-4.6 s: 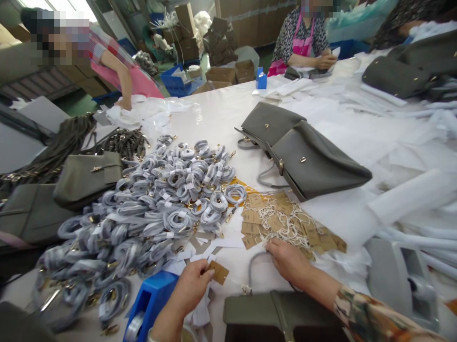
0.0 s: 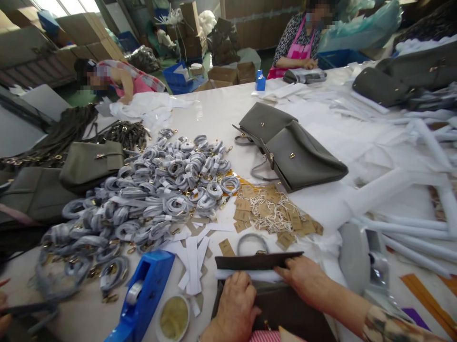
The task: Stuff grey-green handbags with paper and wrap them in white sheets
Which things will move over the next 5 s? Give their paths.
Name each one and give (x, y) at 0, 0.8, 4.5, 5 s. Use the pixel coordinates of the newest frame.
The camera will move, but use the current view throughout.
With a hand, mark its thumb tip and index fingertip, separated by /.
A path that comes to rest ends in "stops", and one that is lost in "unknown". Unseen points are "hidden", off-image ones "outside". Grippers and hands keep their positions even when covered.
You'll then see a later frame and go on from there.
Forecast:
grey-green handbag: (275, 302) (270, 300) hidden (258, 295)
left hand: (259, 315)/(255, 300) (270, 305)/(262, 282) unknown

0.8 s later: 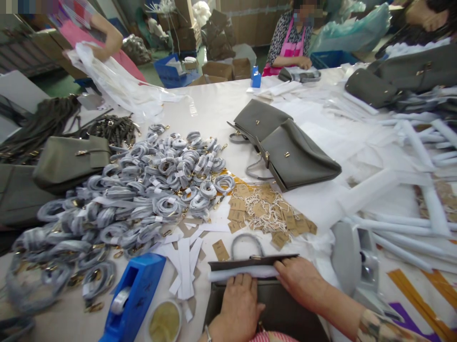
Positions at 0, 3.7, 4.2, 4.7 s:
grey-green handbag: (264, 302) hidden (252, 299) (252, 301)
white wrapping sheet: hidden hidden (265, 305) (246, 306)

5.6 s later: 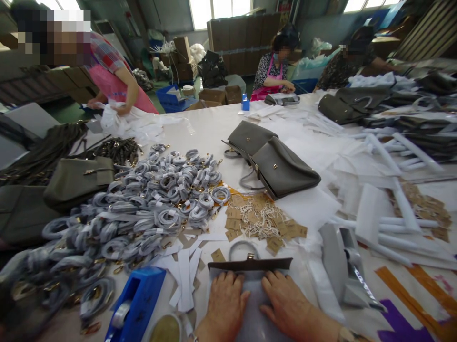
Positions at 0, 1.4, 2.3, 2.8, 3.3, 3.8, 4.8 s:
grey-green handbag: (251, 302) (253, 303) (262, 317) (261, 326) (261, 322) (262, 319) (260, 317)
white wrapping sheet: (253, 309) (258, 308) (268, 317) (267, 319) (269, 318) (270, 317) (264, 320)
left hand: (244, 291)/(243, 276) (231, 291)/(225, 278) (257, 327)/(257, 288) (263, 341)/(259, 293) outside/(258, 296) outside/(257, 294) outside/(254, 292)
right hand: (264, 306)/(260, 285) (277, 285)/(279, 276) (286, 282)/(284, 272) outside outside outside (272, 297)/(267, 276)

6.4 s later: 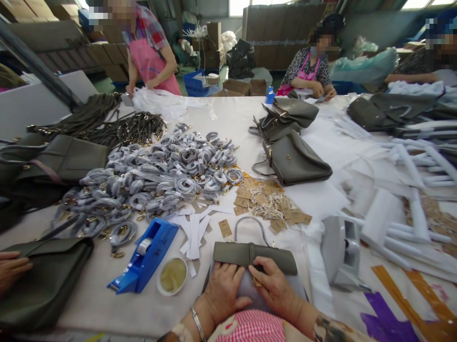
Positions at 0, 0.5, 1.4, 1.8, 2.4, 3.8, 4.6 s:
white wrapping sheet: (253, 290) (256, 299) (255, 296) (255, 298) (254, 297) (256, 301) (257, 301)
left hand: (252, 304)/(245, 273) (252, 309)/(255, 298) (251, 312)/(254, 293) (253, 307)/(256, 291) (249, 300)/(254, 290) (250, 301)/(249, 298) (251, 299)/(250, 298)
right hand: (258, 281)/(247, 269) (258, 284)/(249, 271) (260, 282)/(249, 271) (260, 280)/(249, 271) (259, 280)/(249, 271) (254, 293)/(251, 286) (259, 294)/(256, 288)

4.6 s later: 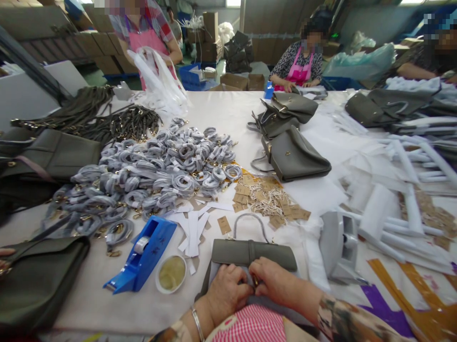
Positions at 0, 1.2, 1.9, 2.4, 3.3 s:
grey-green handbag: (253, 270) (253, 271) (253, 271) (254, 273) (254, 282)
left hand: (250, 295)/(249, 293) (250, 294)/(254, 285) (250, 298)/(250, 288) (248, 312)/(254, 289) (218, 308)/(231, 287)
right hand: (259, 289)/(256, 284) (257, 285)/(252, 285) (255, 279)/(251, 281) (268, 291)/(262, 287) (283, 313)/(268, 300)

